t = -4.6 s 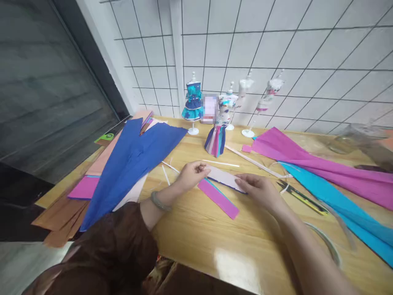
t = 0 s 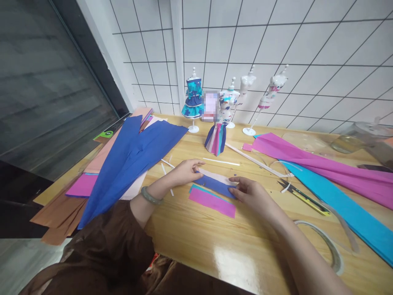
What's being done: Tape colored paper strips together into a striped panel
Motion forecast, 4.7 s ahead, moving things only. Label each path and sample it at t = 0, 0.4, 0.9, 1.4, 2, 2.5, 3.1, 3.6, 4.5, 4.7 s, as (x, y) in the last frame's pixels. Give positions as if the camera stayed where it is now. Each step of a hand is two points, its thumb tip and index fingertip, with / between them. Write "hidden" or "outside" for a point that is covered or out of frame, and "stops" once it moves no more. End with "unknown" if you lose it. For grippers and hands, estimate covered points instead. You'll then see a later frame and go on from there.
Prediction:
dark blue paper strip: (215, 186) (213, 186) (215, 181) (218, 171) stops
left hand: (203, 175)/(206, 165) (202, 178)/(203, 164) (203, 172)/(203, 162) (201, 165)/(202, 155) (203, 165)/(203, 154) (203, 165)/(203, 156) stops
right hand: (231, 189)/(228, 182) (230, 191)/(229, 177) (233, 187)/(232, 175) (235, 179)/(234, 171) (236, 177)/(235, 169) stops

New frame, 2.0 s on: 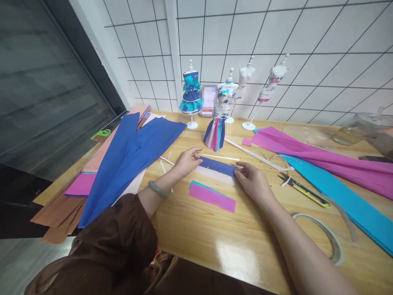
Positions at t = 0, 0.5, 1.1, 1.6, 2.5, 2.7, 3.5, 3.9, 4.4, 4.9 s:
left hand: (202, 161)/(203, 150) (202, 161)/(203, 152) (202, 161)/(203, 153) (201, 161)/(203, 153) (201, 162)/(203, 154) (201, 162)/(203, 154) (196, 157)/(198, 150) (200, 165)/(203, 162) (202, 169)/(206, 163) (202, 168)/(206, 163)
right hand: (236, 172)/(235, 164) (236, 172)/(234, 164) (235, 171)/(234, 165) (235, 171)/(234, 164) (235, 171)/(235, 165) (236, 170)/(236, 164) (230, 177)/(226, 173) (242, 173)/(236, 170) (236, 175)/(229, 167) (236, 176)/(230, 165)

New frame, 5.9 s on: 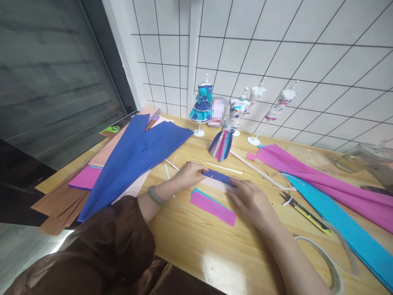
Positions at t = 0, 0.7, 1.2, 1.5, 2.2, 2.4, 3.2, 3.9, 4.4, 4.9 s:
pale pink paper strip: (216, 185) (217, 183) (218, 182) (222, 186) (230, 175) (238, 178) (227, 180) stops
dark blue paper strip: (218, 177) (218, 176) (220, 174) (218, 176) (232, 189) (226, 189) (225, 193) stops
left hand: (206, 176)/(209, 172) (210, 177)/(210, 173) (207, 178)/(210, 176) (208, 179)/(214, 169) (218, 195)/(221, 165) (221, 202)/(222, 162) (209, 175)/(213, 167) (209, 172)/(212, 168) (210, 169)/(211, 167) (211, 167)/(209, 170)
right hand: (232, 193)/(230, 180) (236, 188)/(229, 178) (238, 188)/(232, 174) (238, 187)/(235, 174) (240, 182)/(240, 177) (240, 182)/(239, 178) (241, 183)/(240, 181) (250, 184)/(248, 178) (238, 187)/(232, 183) (233, 187)/(230, 189)

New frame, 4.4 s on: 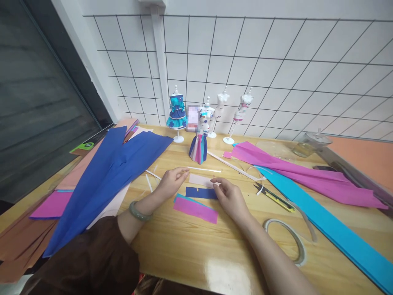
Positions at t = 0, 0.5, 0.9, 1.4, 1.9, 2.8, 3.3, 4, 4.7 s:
roll of white double-sided tape: (285, 242) (285, 242) (285, 242) (285, 242) (285, 242) (285, 242) (285, 242) (286, 240) (218, 233)
left hand: (189, 174)/(190, 171) (189, 172)/(189, 174) (188, 173)/(186, 179) (187, 174)/(188, 179) (185, 175)/(189, 173) (189, 175)/(177, 183) (190, 175)/(184, 183) (192, 177)/(190, 181) (216, 231)/(220, 212)
right hand: (215, 186)/(211, 183) (211, 187)/(210, 189) (230, 175)/(231, 192) (216, 184)/(216, 186) (223, 179)/(226, 196) (218, 181)/(223, 198) (245, 173)/(240, 171) (299, 246)/(306, 256) (234, 232)/(231, 232)

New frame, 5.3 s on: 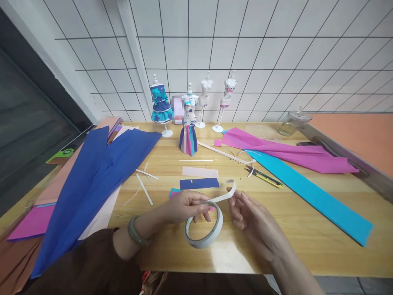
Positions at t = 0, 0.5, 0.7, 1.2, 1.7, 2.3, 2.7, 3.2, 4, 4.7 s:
roll of white double-sided tape: (204, 225) (204, 244) (203, 249) (199, 239) (201, 238) (198, 242) (189, 236) (187, 236) (183, 243) (184, 252)
black and yellow thread snips: (265, 177) (265, 177) (265, 177) (265, 177) (265, 177) (265, 177) (258, 178) (240, 221) (229, 219) (209, 181)
left hand: (211, 208)/(216, 206) (213, 230)/(223, 232) (211, 232)/(222, 234) (212, 229)/(221, 226) (217, 234)/(222, 220) (215, 211)/(211, 216) (215, 208)/(210, 210) (216, 218)/(216, 214) (215, 229)/(226, 225) (214, 243)/(223, 243)
right hand: (240, 193)/(230, 196) (242, 191)/(233, 191) (237, 191)/(229, 191) (233, 194)/(227, 198) (228, 198)/(223, 200) (241, 180)/(237, 171) (273, 194)/(262, 182) (241, 219)/(237, 234) (228, 214)/(231, 235) (206, 186)/(207, 184)

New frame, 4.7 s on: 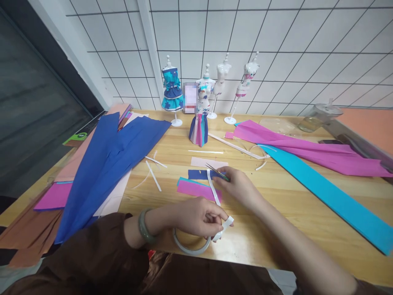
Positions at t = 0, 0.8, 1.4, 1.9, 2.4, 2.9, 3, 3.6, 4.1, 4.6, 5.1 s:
roll of white double-sided tape: (192, 238) (200, 231) (221, 218) (259, 205) (254, 200) stops
black and yellow thread snips: (219, 173) (229, 200) (242, 236) (262, 230) (278, 224) (255, 220) (257, 218) (262, 215) (261, 214) (283, 209) (281, 192)
short piece of tape: (213, 187) (248, 193) (293, 202) stops
left hand: (222, 233)/(232, 234) (217, 196)/(218, 195) (211, 181)/(212, 181) (223, 198)/(220, 197) (220, 200)/(215, 196) (223, 226)/(221, 223) (223, 221)/(220, 219) (222, 220)/(219, 212) (220, 242)/(219, 228) (198, 176)/(196, 174) (193, 174)/(192, 175)

